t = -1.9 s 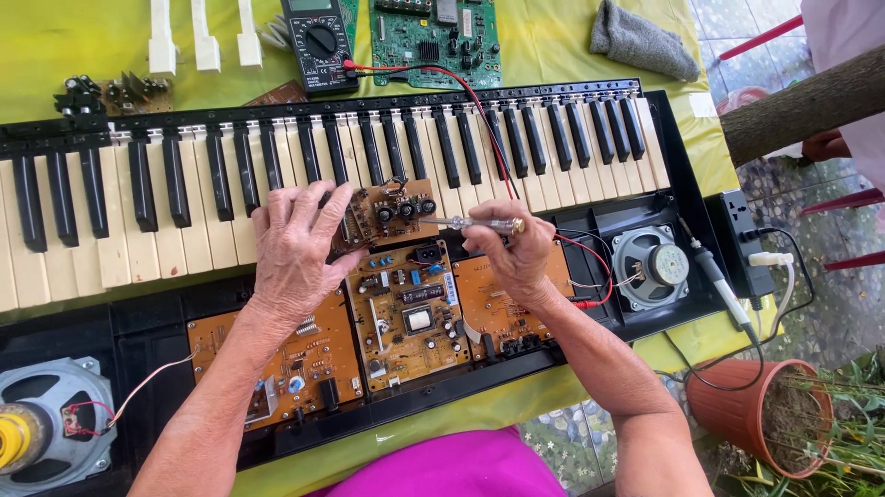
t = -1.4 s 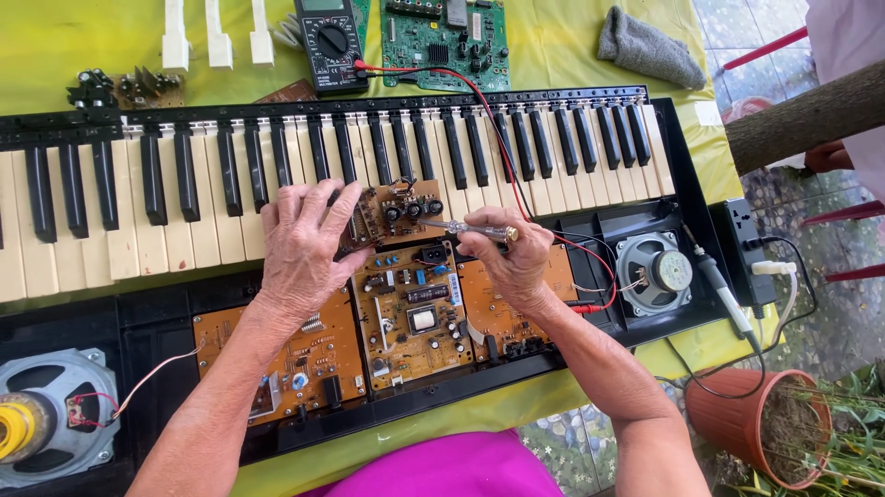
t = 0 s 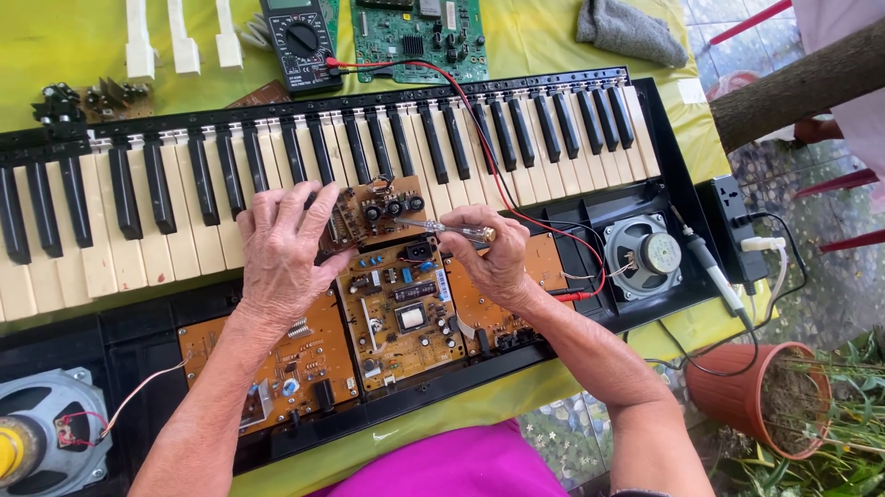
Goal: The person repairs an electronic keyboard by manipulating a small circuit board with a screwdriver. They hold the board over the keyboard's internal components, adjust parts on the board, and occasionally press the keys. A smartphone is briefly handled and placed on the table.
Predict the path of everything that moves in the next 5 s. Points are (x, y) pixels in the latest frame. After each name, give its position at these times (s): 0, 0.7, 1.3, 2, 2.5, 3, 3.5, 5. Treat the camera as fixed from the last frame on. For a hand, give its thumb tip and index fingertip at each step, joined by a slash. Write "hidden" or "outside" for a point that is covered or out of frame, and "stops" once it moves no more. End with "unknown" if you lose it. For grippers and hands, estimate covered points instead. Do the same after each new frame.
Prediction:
small brown circuit board: (373, 213) (379, 211) (393, 208) stops
clear-handled screwdriver: (447, 228) (463, 224) (480, 210) (478, 208) (469, 213) (471, 213) (473, 213) (466, 224)
left hand: (344, 251)/(337, 186) (359, 250)/(330, 185) (373, 240)/(339, 177) stops
right hand: (435, 234)/(441, 222) (458, 214)/(462, 217) (483, 205)/(482, 201) (483, 208)/(480, 201) (477, 212)/(473, 204) (477, 211)/(474, 204) (477, 211)/(474, 205) (467, 227)/(468, 213)

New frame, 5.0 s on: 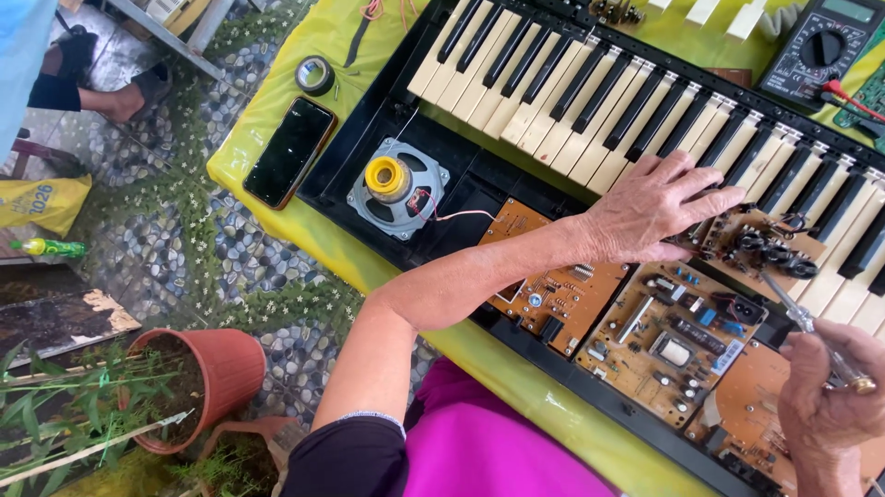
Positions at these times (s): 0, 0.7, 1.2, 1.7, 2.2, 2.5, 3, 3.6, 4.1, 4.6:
small brown circuit board: (761, 251) (758, 251) (757, 251) (755, 249) (760, 247) (759, 248) (736, 242) (748, 239) stops
clear-handled screwdriver: (813, 330) (813, 329) (830, 327) (817, 325) (807, 317) (810, 317) (820, 324) (833, 313) (808, 312) (814, 315)
left hand: (686, 259)/(739, 190) (683, 256)/(739, 190) (683, 258)/(738, 192) (685, 260)/(740, 189) (688, 257)/(740, 187) (683, 255)/(738, 188) (671, 254)/(745, 193) (677, 247)/(759, 190) stops
right hand: (812, 334)/(828, 324) (809, 335)/(832, 326) (839, 348)/(840, 324) (825, 327)/(821, 319) (800, 329)/(815, 310) (804, 324)/(806, 313) (812, 322)/(820, 310) (832, 318)/(840, 309) (798, 311)/(811, 302) (805, 319)/(810, 305)

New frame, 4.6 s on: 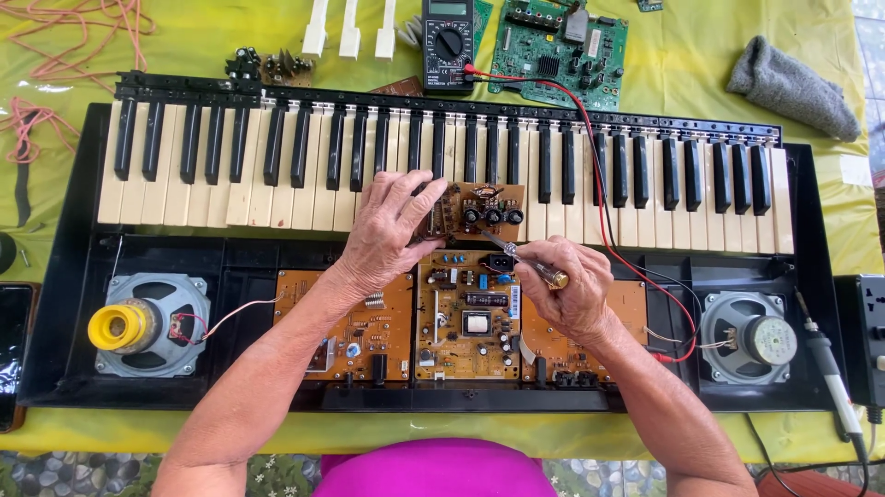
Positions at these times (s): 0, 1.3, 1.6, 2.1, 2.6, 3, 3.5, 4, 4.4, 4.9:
small brown circuit board: (477, 213) (475, 209) (477, 175) (476, 192) (476, 201) stops
clear-handled screwdriver: (523, 257) (535, 261) (691, 238) (828, 282) (707, 359) (675, 377) (644, 396) (619, 411) (619, 421) (615, 422)
left hand: (435, 241)/(449, 179) (443, 237)/(443, 178) (457, 221)/(418, 150) (450, 231)/(448, 158) (463, 315)/(453, 240) (444, 353)/(459, 275) (374, 407)/(370, 380) (354, 383)/(357, 385) (360, 380)/(362, 384) (364, 386)/(368, 384)
right hand: (518, 264)/(519, 250) (534, 274)/(536, 254) (760, 233)/(719, 232) outside/(862, 286) (703, 324)/(700, 337) (484, 329)/(495, 269) (567, 430)/(590, 382) (599, 377)/(606, 370) (617, 385)/(608, 376) (608, 400)/(604, 376)

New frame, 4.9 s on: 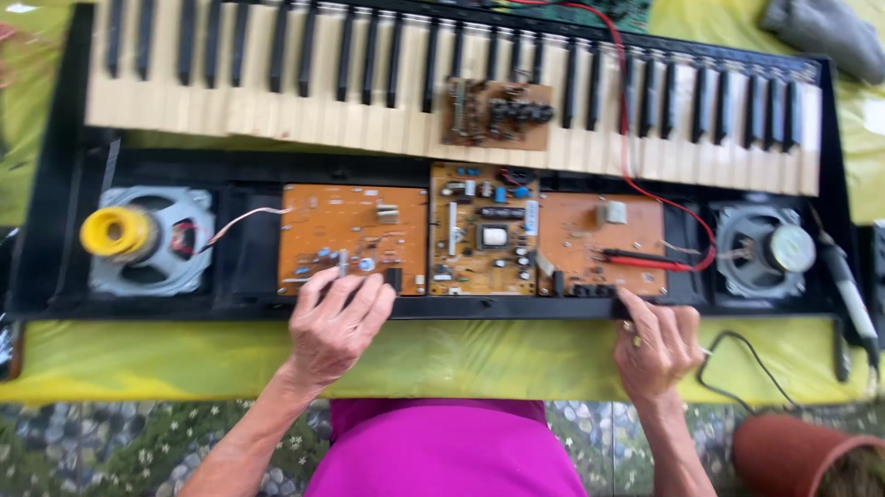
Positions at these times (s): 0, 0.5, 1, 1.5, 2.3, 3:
black and white piano key assembly: (460, 79) (460, 79) (460, 79) (421, 97) (436, 86) (437, 82)
left hand: (385, 291)/(388, 291) (415, 323)/(402, 288) (417, 285)/(399, 247) (482, 173)/(472, 86) (478, 164)/(471, 80) (485, 161)/(475, 81)
right hand: (627, 311)/(623, 291) (648, 313)/(630, 291) (680, 300)/(702, 277) (799, 106)/(795, 151) (810, 84)/(791, 121) (811, 89)/(793, 117)

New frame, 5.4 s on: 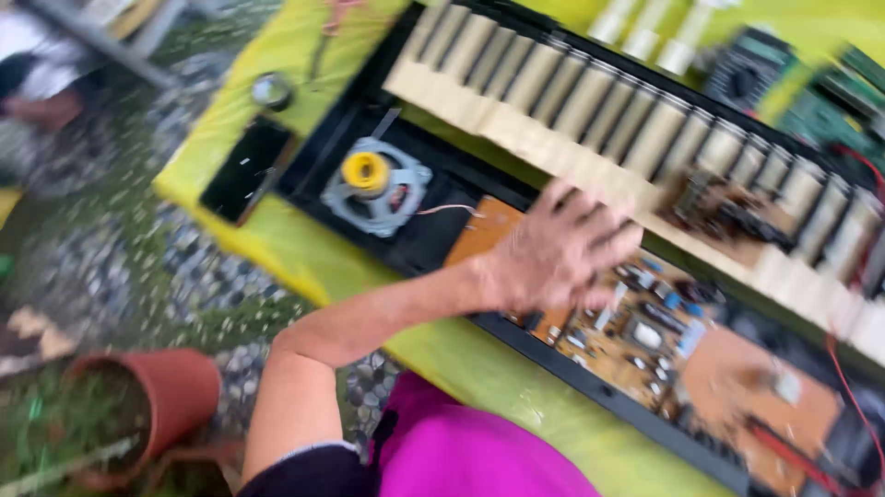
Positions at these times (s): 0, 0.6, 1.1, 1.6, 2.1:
clear-handled screwdriver: hidden hidden (743, 496) (732, 488) outside
left hand: (618, 301)/(645, 227) (482, 309)/(493, 290) (477, 309)/(491, 292) (480, 308)/(499, 292) (535, 389)/(540, 323)

